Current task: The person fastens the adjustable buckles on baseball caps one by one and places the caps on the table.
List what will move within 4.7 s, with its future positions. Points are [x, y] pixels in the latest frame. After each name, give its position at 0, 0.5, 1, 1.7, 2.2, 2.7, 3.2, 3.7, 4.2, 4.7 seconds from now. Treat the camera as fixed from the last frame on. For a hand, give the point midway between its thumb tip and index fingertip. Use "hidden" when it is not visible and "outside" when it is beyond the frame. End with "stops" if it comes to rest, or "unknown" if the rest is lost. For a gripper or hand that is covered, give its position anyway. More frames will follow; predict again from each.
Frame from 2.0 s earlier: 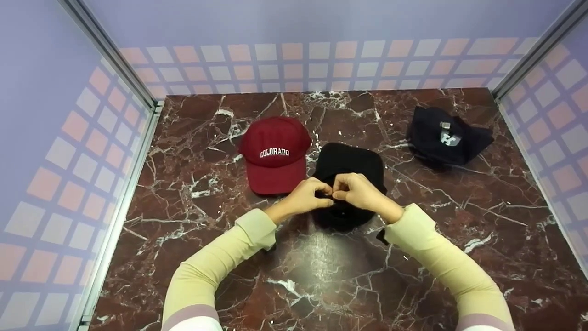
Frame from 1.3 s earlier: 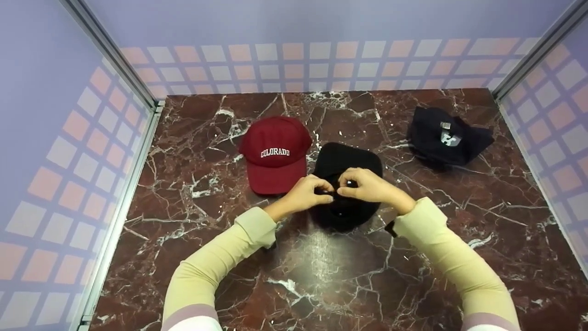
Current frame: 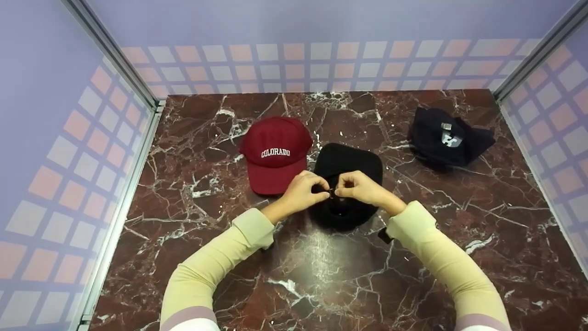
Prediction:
left hand: [324, 189] [324, 188] [322, 186] [321, 184] [319, 184] [313, 183] [310, 183] [306, 183] [304, 181] [305, 178]
right hand: [336, 190] [335, 188] [333, 187] [322, 186] [325, 188] [330, 189] stops

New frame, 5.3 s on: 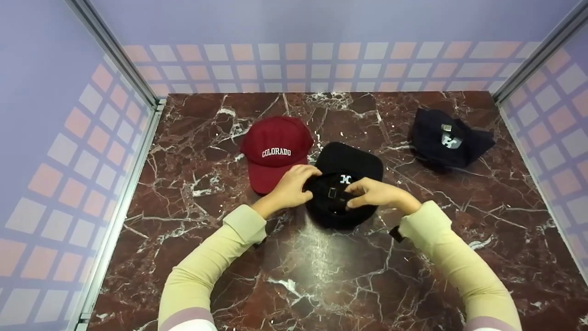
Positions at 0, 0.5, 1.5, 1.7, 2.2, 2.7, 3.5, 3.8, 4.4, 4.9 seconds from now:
black baseball cap with white X logo: [344, 186] [343, 185] [336, 184] [331, 183] [320, 179] [326, 172] [328, 153] [328, 162] [327, 175] [326, 181]
left hand: [311, 180] [302, 182] [293, 180] [289, 179] [279, 174] [288, 162] [286, 141] [286, 140] [287, 145] [287, 147]
right hand: [342, 200] [363, 201] [361, 192] [356, 189] [345, 184] [357, 173] [361, 150] [360, 148] [354, 155] [352, 149]

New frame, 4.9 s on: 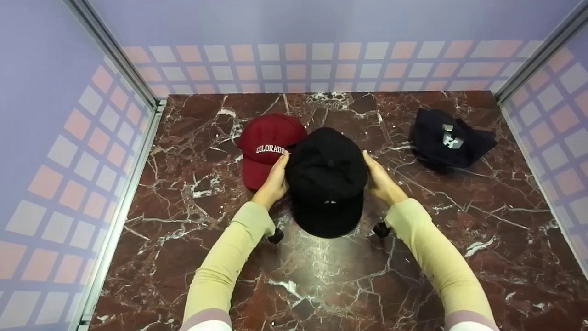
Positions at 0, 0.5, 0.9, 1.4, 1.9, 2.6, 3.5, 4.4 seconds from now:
black baseball cap with white X logo: [327, 182] [328, 193] [329, 194] [329, 194] [330, 195] [330, 197] [332, 210] [332, 215]
left hand: [288, 148] [294, 155] [299, 156] [301, 154] [300, 155] [301, 156] [310, 166] [310, 182]
right hand: [352, 150] [350, 151] [345, 154] [331, 155] [331, 159] [331, 158] [331, 161] [331, 163]

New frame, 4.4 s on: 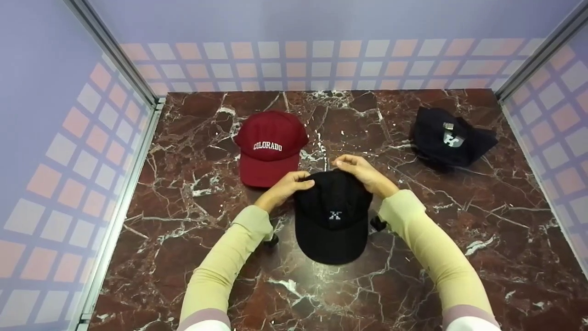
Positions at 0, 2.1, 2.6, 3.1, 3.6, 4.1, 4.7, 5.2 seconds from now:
black baseball cap with white X logo: [332, 214] [326, 217] [326, 216] [326, 216] [331, 211] [334, 200] [331, 184] [324, 177]
left hand: [310, 180] [294, 178] [290, 163] [300, 189] [310, 192] [312, 182] [310, 171] [304, 165]
right hand: [332, 161] [353, 182] [366, 159] [366, 177] [360, 179] [357, 174] [350, 168] [340, 166]

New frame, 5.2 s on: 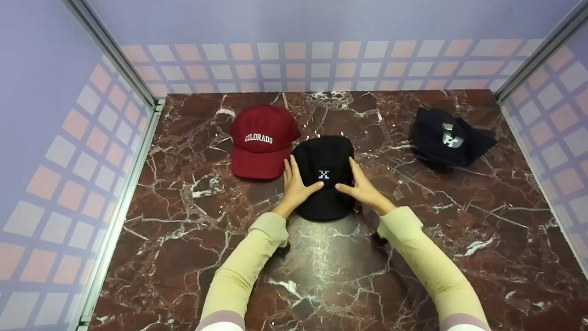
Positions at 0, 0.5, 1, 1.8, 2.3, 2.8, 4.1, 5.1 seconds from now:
black baseball cap with white X logo: [323, 177] [317, 172] [314, 168] [313, 169] [313, 169] [313, 169] hidden [314, 169]
navy baseball cap with metal buckle: [449, 139] [449, 139] [449, 139] [449, 139] [449, 139] [449, 139] [428, 143] [382, 152]
right hand: [340, 167] [334, 162] [332, 160] [380, 137] [448, 134] [473, 150] [440, 160] [404, 163]

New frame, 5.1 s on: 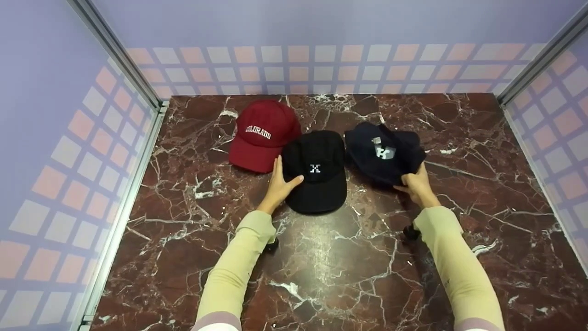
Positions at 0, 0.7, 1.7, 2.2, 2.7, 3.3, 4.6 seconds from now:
navy baseball cap with metal buckle: [384, 154] [375, 158] [371, 155] [368, 155] [370, 155] [366, 156] [368, 160]
left hand: [288, 162] [288, 162] [287, 155] [299, 145] [309, 148] [313, 149] [332, 143]
right hand: [407, 166] [394, 170] [394, 154] [386, 142] [387, 149] [390, 145] [387, 160]

